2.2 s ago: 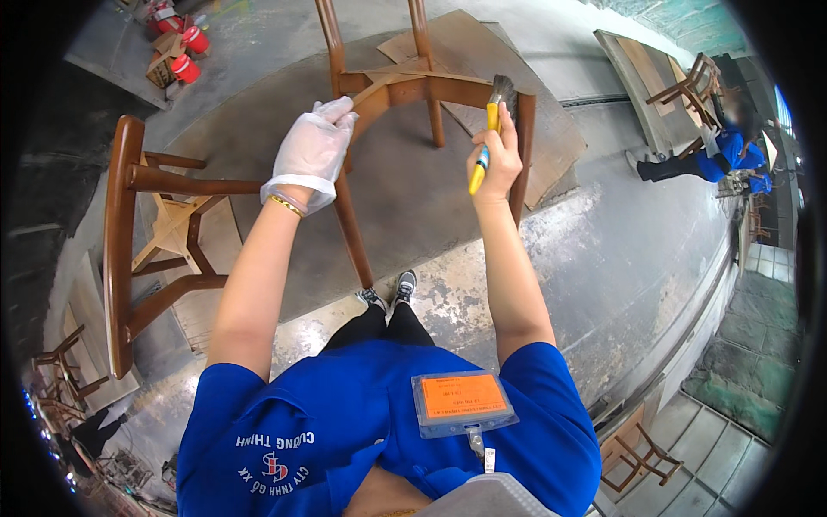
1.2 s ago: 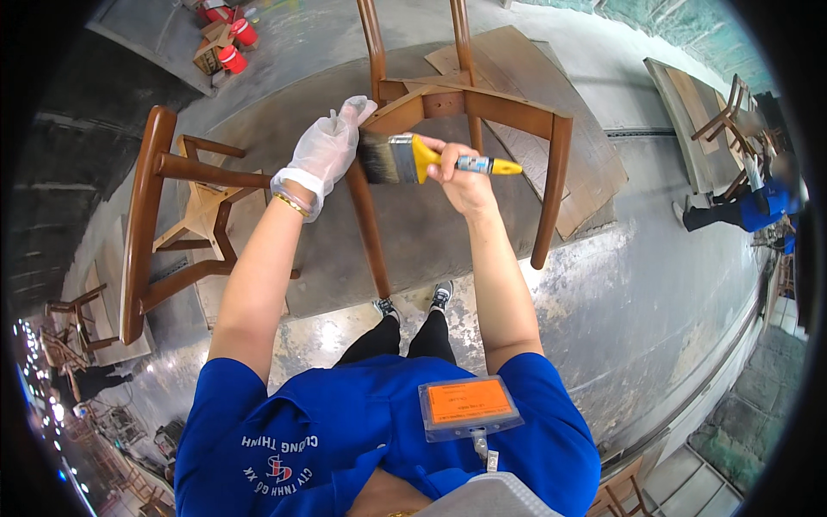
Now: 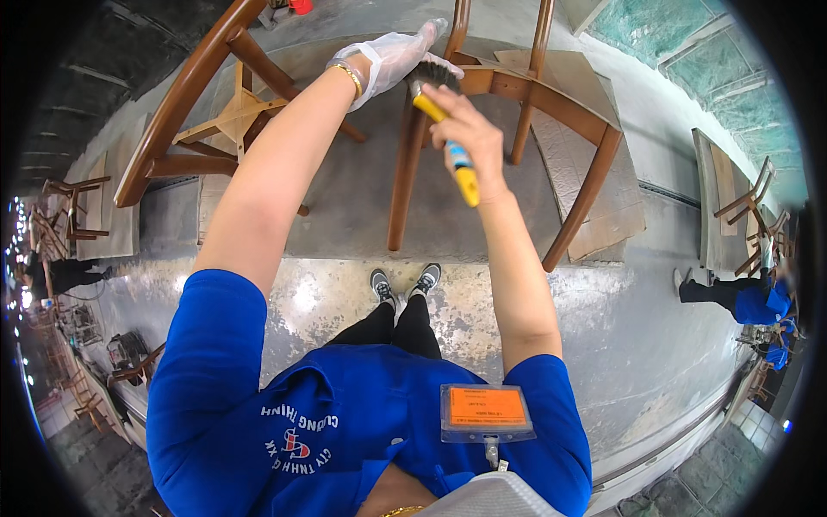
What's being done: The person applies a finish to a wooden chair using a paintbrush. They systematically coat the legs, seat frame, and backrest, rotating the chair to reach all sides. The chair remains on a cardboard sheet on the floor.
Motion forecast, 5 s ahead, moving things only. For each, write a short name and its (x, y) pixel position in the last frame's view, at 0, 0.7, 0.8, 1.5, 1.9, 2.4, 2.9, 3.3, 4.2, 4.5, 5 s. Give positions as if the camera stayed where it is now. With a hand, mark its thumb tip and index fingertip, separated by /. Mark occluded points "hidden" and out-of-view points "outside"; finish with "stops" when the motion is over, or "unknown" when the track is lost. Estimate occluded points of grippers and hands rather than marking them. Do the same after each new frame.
yellow-handled paintbrush: (441, 116) (405, 232) (403, 228) (455, 296) (510, 369) (581, 346) (578, 342) (560, 344) (560, 313) (620, 246) (630, 229)
brown wooden chair frame: (508, 80) (499, 76) (501, 79) (503, 91) (514, 112) (495, 163) (512, 134) (512, 132) (531, 129) (530, 112) (529, 105)
left hand: (443, 34)/(449, 65) (443, 28)/(461, 54) (445, 36)/(461, 52) (449, 129)/(445, 127) (472, 154)/(470, 158) (480, 217)/(478, 223) (551, 171)/(542, 173) (464, 157)/(448, 146) (481, 135)/(472, 126) (483, 109)/(479, 101) (485, 102)/(480, 96)
right hand: (436, 156)/(443, 155) (404, 239)/(399, 238) (407, 237)/(404, 237) (456, 310)/(451, 311) (509, 370)/(512, 370) (577, 347)/(583, 346) (574, 342)/(581, 342) (560, 342)/(567, 342) (570, 298)/(573, 305) (611, 256)/(611, 269) (622, 236)/(620, 248)

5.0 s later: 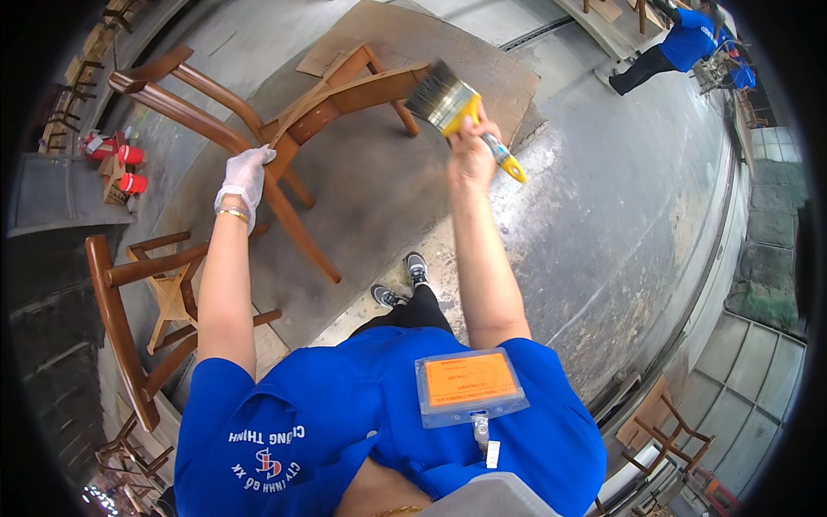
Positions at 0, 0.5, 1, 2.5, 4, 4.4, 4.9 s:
yellow-handled paintbrush: (465, 116) (467, 86) (491, 136) (331, 167) (259, 136) (268, 174) (330, 266)
brown wooden chair frame: (304, 116) (312, 115) (316, 116) (319, 111) (311, 125) (308, 129) (303, 134)
left hand: (270, 153)/(270, 149) (277, 156)/(276, 147) (283, 158)/(282, 152) (265, 139)/(274, 150) (148, 101)/(196, 99) (148, 97)/(189, 91) (196, 97)/(216, 81)
right hand: (463, 129)/(473, 140) (472, 103)/(483, 115) (498, 120)/(499, 125) (330, 182)/(346, 182) (266, 160)/(270, 157) (281, 201)/(281, 199) (344, 270)/(340, 272)

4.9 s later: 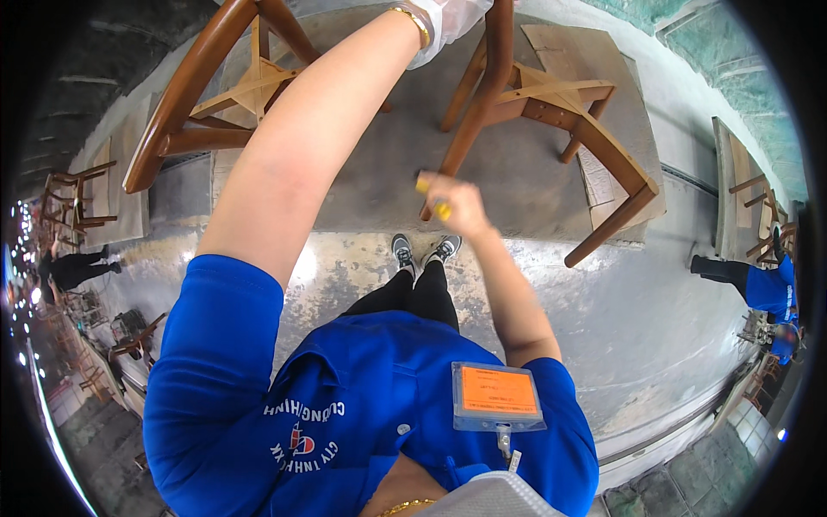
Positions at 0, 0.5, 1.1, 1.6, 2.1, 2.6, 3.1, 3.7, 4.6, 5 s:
yellow-handled paintbrush: (432, 195) (428, 206) (537, 274) (570, 326) (646, 316) (692, 311) (653, 263) (550, 177) (652, 258) (638, 240)
brown wooden chair frame: (549, 96) (549, 95) (550, 109) (547, 123) (569, 100) (603, 117) (603, 135) stops
left hand: outside outside/(532, 0) (530, 45)/(526, 42) (501, 84)/(495, 86) (558, 84)/(559, 91) (653, 200)/(645, 192) (529, 202)/(527, 190) (335, 240)/(332, 236) (322, 239)/(320, 235) (409, 213)/(404, 202)
right hand: (438, 209)/(436, 208) (429, 218)/(430, 218) (528, 281)/(527, 279) (567, 326)/(568, 324) (639, 317)/(644, 316) (690, 311)/(686, 322) (637, 255)/(650, 247) (546, 172)/(544, 180) (645, 267)/(644, 275) (639, 252)/(641, 260)

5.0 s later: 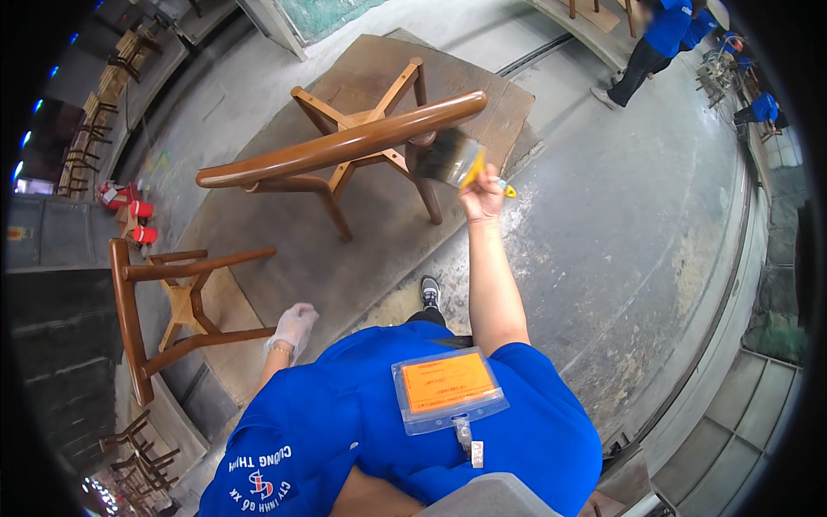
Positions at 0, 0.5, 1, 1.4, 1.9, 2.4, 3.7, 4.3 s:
yellow-handled paintbrush: (468, 168) (482, 195) (526, 210) (366, 161) (367, 159) (385, 181) (180, 70) (298, 269)
brown wooden chair frame: (363, 138) (364, 132) (329, 178) (307, 158) (303, 145) (302, 135) (302, 134) (294, 126)
left hand: (315, 315)/(311, 310) (331, 182)/(316, 159) (286, 218)/(273, 218) (244, 147)/(241, 152) (243, 123)/(243, 135) (250, 123)/(252, 136) (251, 143)/(265, 154) (227, 126)/(248, 125)
right hand: (479, 175)/(492, 176) (480, 194)/(487, 190) (526, 213)/(538, 210) (374, 178)/(383, 177) (388, 174)/(382, 172) (394, 192)/(393, 189) (182, 73)/(183, 71) (310, 277)/(312, 274)

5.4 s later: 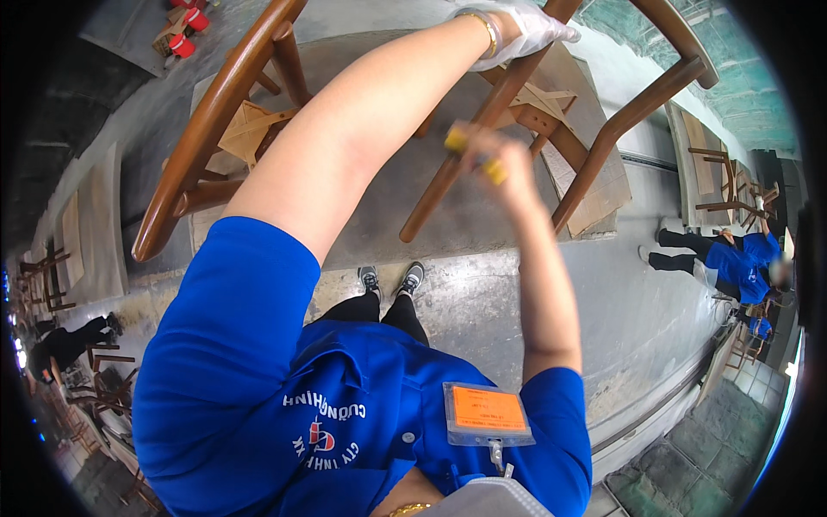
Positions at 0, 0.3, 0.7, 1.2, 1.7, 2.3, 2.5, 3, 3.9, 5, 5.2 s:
yellow-handled paintbrush: (472, 149) (486, 136) (487, 155) (505, 205) (571, 172) (551, 140) (540, 140) (558, 128) (565, 239) (569, 131) (545, 127)
brown wooden chair frame: (539, 107) (546, 106) (546, 110) (548, 117) (547, 116) (547, 98) (547, 97) (551, 97) (548, 103) (555, 97) (559, 97)
left hand: (577, 39)/(549, 35) (586, 32)/(560, 28) (571, 64)/(551, 61) (547, 101)/(526, 105) (543, 98)/(528, 94) (538, 76)/(522, 77) (528, 72)/(519, 70) (524, 63)/(523, 64) (532, 69)/(517, 68) (511, 76)/(513, 74) (525, 76)/(517, 75)
right hand: (472, 167)/(470, 167) (480, 146)/(476, 138) (491, 157)/(482, 156) (508, 225)/(513, 235) (557, 168)/(556, 174) (541, 148)/(540, 150) (528, 138)/(531, 142) (547, 133)/(550, 140) (560, 227)/(558, 231) (572, 136)/(572, 141) (570, 137)/(571, 142)

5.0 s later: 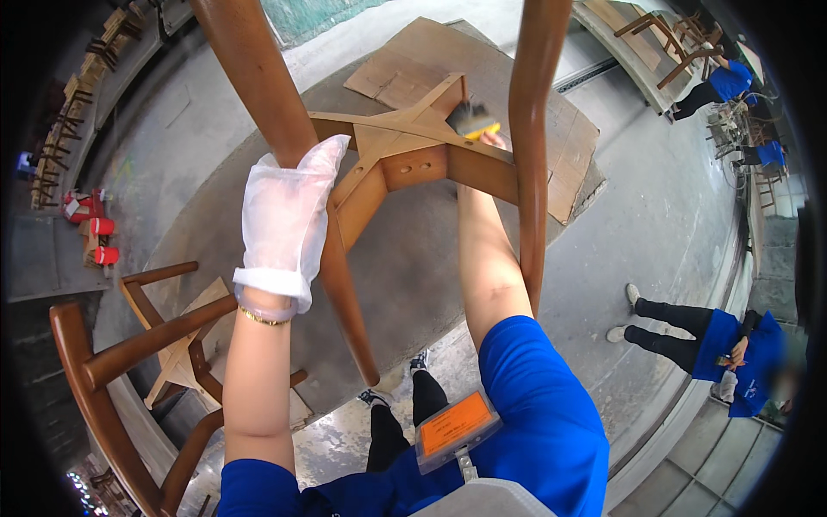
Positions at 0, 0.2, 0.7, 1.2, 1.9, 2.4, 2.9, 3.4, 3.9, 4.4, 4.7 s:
yellow-handled paintbrush: (479, 127) (450, 143) (379, 188) (349, 177) (524, 354) (521, 363) (447, 266) (451, 262) (413, 280) (418, 306) (429, 371)
brown wooden chair frame: (403, 140) (404, 139) (411, 146) (424, 156) (438, 157) (415, 140) (421, 146) stops
left hand: (319, 170)/(328, 155) (330, 159)/(330, 155) (324, 149)/(328, 142) (348, 170)/(350, 161) (408, 201)/(384, 184) (424, 210)/(388, 195) (322, 388)/(314, 371) (293, 432)/(287, 424) (286, 444)/(281, 436) (257, 429)/(249, 423) (250, 385)/(245, 378)
right hand: (486, 132)/(491, 135) (484, 136)/(490, 139) (360, 177)/(368, 172) (350, 181)/(354, 177) (523, 358)/(529, 355) (526, 369)/(533, 366) (441, 262)/(455, 261) (456, 272)/(465, 280) (425, 275)/(435, 280) (418, 309)/(429, 308) (431, 367)/(439, 360)

